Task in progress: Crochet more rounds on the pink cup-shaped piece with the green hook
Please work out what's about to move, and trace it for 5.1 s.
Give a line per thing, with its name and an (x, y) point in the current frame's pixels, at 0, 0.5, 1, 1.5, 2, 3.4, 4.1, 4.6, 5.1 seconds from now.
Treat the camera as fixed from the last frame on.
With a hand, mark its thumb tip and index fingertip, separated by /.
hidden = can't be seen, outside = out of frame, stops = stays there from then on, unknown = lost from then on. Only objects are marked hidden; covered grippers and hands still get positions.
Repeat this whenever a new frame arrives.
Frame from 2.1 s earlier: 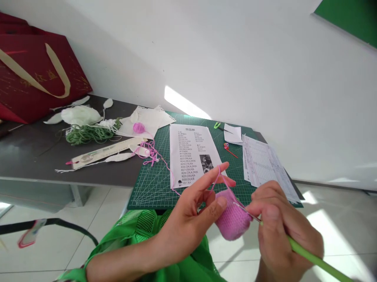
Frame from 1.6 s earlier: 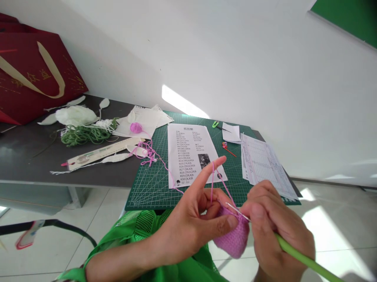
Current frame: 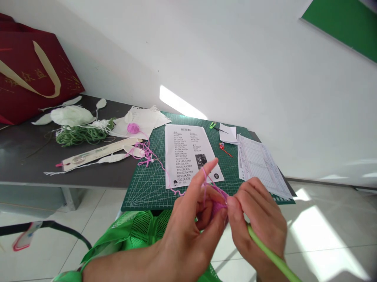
pink cup-shaped crochet piece: (219, 213) (223, 221) (224, 236) (230, 239) (231, 242) (233, 231) (215, 188) (205, 172) (196, 169)
green crochet hook: (259, 243) (263, 252) (295, 268) (297, 265) (279, 252) (281, 258) (248, 226) (242, 171) (238, 158)
left hand: (229, 212)/(215, 162) (234, 211)/(214, 162) (238, 221)/(222, 169) (244, 229)/(227, 172) (245, 224)/(228, 171) (250, 227)/(224, 167) (231, 195)/(215, 154) (213, 160)/(213, 142) (203, 157)/(210, 145)
right hand: (231, 200)/(235, 223) (245, 224)/(233, 217) (259, 219)/(265, 258) (268, 218)/(257, 243) (248, 206)/(255, 242) (247, 213)/(259, 251) (229, 188)/(229, 202) (217, 149)/(227, 167) (214, 146)/(225, 160)

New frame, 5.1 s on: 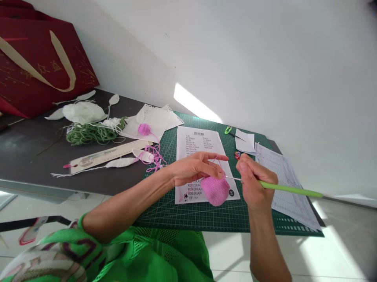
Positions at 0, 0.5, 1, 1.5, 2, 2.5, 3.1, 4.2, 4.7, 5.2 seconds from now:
pink cup-shaped crochet piece: (216, 190) (209, 179) (209, 176) (213, 173) (213, 169) (221, 166) (218, 168) hidden (223, 166) (211, 174)
green crochet hook: (274, 186) (249, 163) (241, 163) (243, 184) (242, 186) (250, 184) (247, 169) hidden (250, 163) (235, 163)
left hand: (227, 179)/(233, 160) (217, 169)/(225, 153) (219, 168)/(222, 152) (222, 167)/(218, 138) (213, 147)/(219, 142) (216, 155)/(220, 153) (203, 138)/(206, 133) (169, 122)/(165, 113) (212, 155)/(211, 168) (196, 129)/(207, 125)
right hand: (240, 164)/(252, 184) (232, 150)/(236, 170) (228, 151)/(232, 172) (229, 161)/(222, 165) (235, 164)/(222, 164) (239, 161)/(229, 161) (229, 149)/(226, 165) unknown

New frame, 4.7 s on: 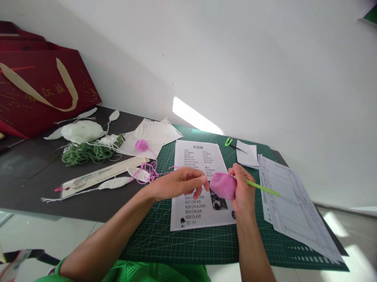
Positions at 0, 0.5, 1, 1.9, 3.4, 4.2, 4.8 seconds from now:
pink cup-shaped crochet piece: (223, 186) (210, 196) (221, 194) (217, 191) (206, 192) stops
green crochet hook: (252, 184) (235, 184) (233, 181) (244, 188) (231, 208) (231, 209) (233, 210)
left hand: (209, 178)/(209, 191) (192, 148)/(203, 143) (206, 170)/(201, 199) (213, 176)/(213, 185) (216, 179)/(218, 167) (216, 178)/(217, 162) (216, 178)/(216, 162)
right hand: (234, 164)/(233, 180) (218, 170)/(219, 187) (227, 168)/(229, 186) (228, 170)/(226, 187) (215, 180)/(213, 189) (220, 179)/(214, 185) (222, 180)/(215, 185)

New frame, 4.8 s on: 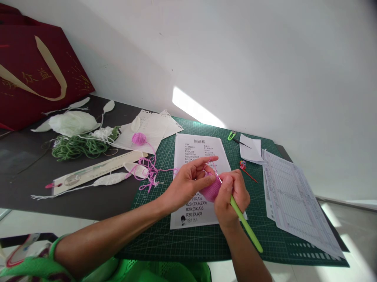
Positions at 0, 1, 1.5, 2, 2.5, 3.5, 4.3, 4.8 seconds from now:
pink cup-shaped crochet piece: (210, 188) (213, 189) (211, 188) (216, 191) (214, 193) (212, 180) (212, 190) (214, 191)
green crochet hook: (238, 211) (246, 206) (241, 210) (251, 200) (259, 199) (228, 208) (252, 210) (256, 209)
right hand: (226, 178)/(218, 183) (229, 174)/(220, 183) (226, 175)/(222, 187) (233, 176)/(223, 187) (229, 182)/(221, 191) (219, 177)/(218, 188) (226, 181)/(232, 200) (230, 180)/(231, 195)

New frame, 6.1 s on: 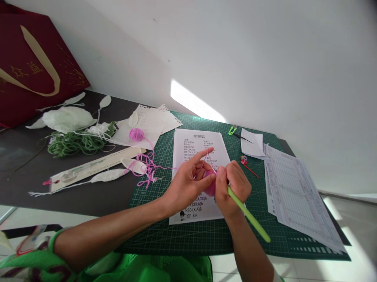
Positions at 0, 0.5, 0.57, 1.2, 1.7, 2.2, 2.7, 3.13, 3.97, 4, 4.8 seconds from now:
pink cup-shaped crochet piece: (210, 183) (215, 181) (214, 181) (214, 194) (215, 195) (215, 191) (214, 193) (216, 190) (215, 182) (215, 182) (216, 194)
green crochet hook: (240, 204) (238, 207) (240, 206) (266, 211) (260, 212) (250, 207) (251, 210) (254, 211) (256, 195) (256, 195) (253, 189)
left hand: (221, 175)/(215, 149) (224, 178)/(221, 154) (223, 178)/(221, 154) (222, 182)/(224, 160) (224, 186)/(226, 161) (225, 182)/(219, 152) (224, 186)/(218, 150) (216, 166)/(221, 157) (214, 164)/(217, 149) (215, 166)/(216, 148) (224, 185)/(217, 147)
right hand: (220, 168)/(223, 187) (227, 181)/(223, 188) (227, 181)/(224, 189) (235, 179)/(245, 204) (228, 178)/(239, 201) (228, 179)/(225, 189) (229, 181)/(223, 186) (236, 181)/(225, 187) (236, 169)/(226, 181) (235, 169)/(226, 182) (224, 174)/(227, 187)

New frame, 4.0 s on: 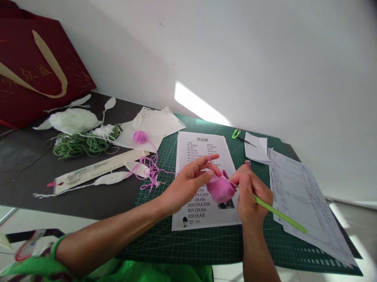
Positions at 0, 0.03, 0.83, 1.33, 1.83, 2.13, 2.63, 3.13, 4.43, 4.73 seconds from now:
pink cup-shaped crochet piece: (220, 189) (220, 189) (221, 201) (222, 202) (220, 204) (217, 198) (221, 182) (217, 195) (223, 194) (219, 185)
green crochet hook: (263, 204) (263, 204) (261, 197) (262, 200) (272, 205) (275, 212) (242, 219) (256, 221) (261, 215) (244, 214)
left hand: (219, 170)/(222, 154) (221, 172)/(221, 153) (230, 193)/(221, 152) (228, 192)/(222, 153) (227, 193)/(224, 156) (228, 191)/(222, 153) (231, 186)/(217, 148) (227, 183)/(215, 152) (235, 189)/(224, 154) (232, 185)/(216, 151)
right hand: (242, 176)/(231, 188) (241, 176)/(231, 188) (230, 180)/(232, 194) (233, 181)/(230, 195) (241, 188)/(230, 200) (236, 189)/(230, 199) (234, 184)/(227, 193) (237, 190)/(227, 193) (236, 180)/(239, 201) (227, 176)/(230, 196)

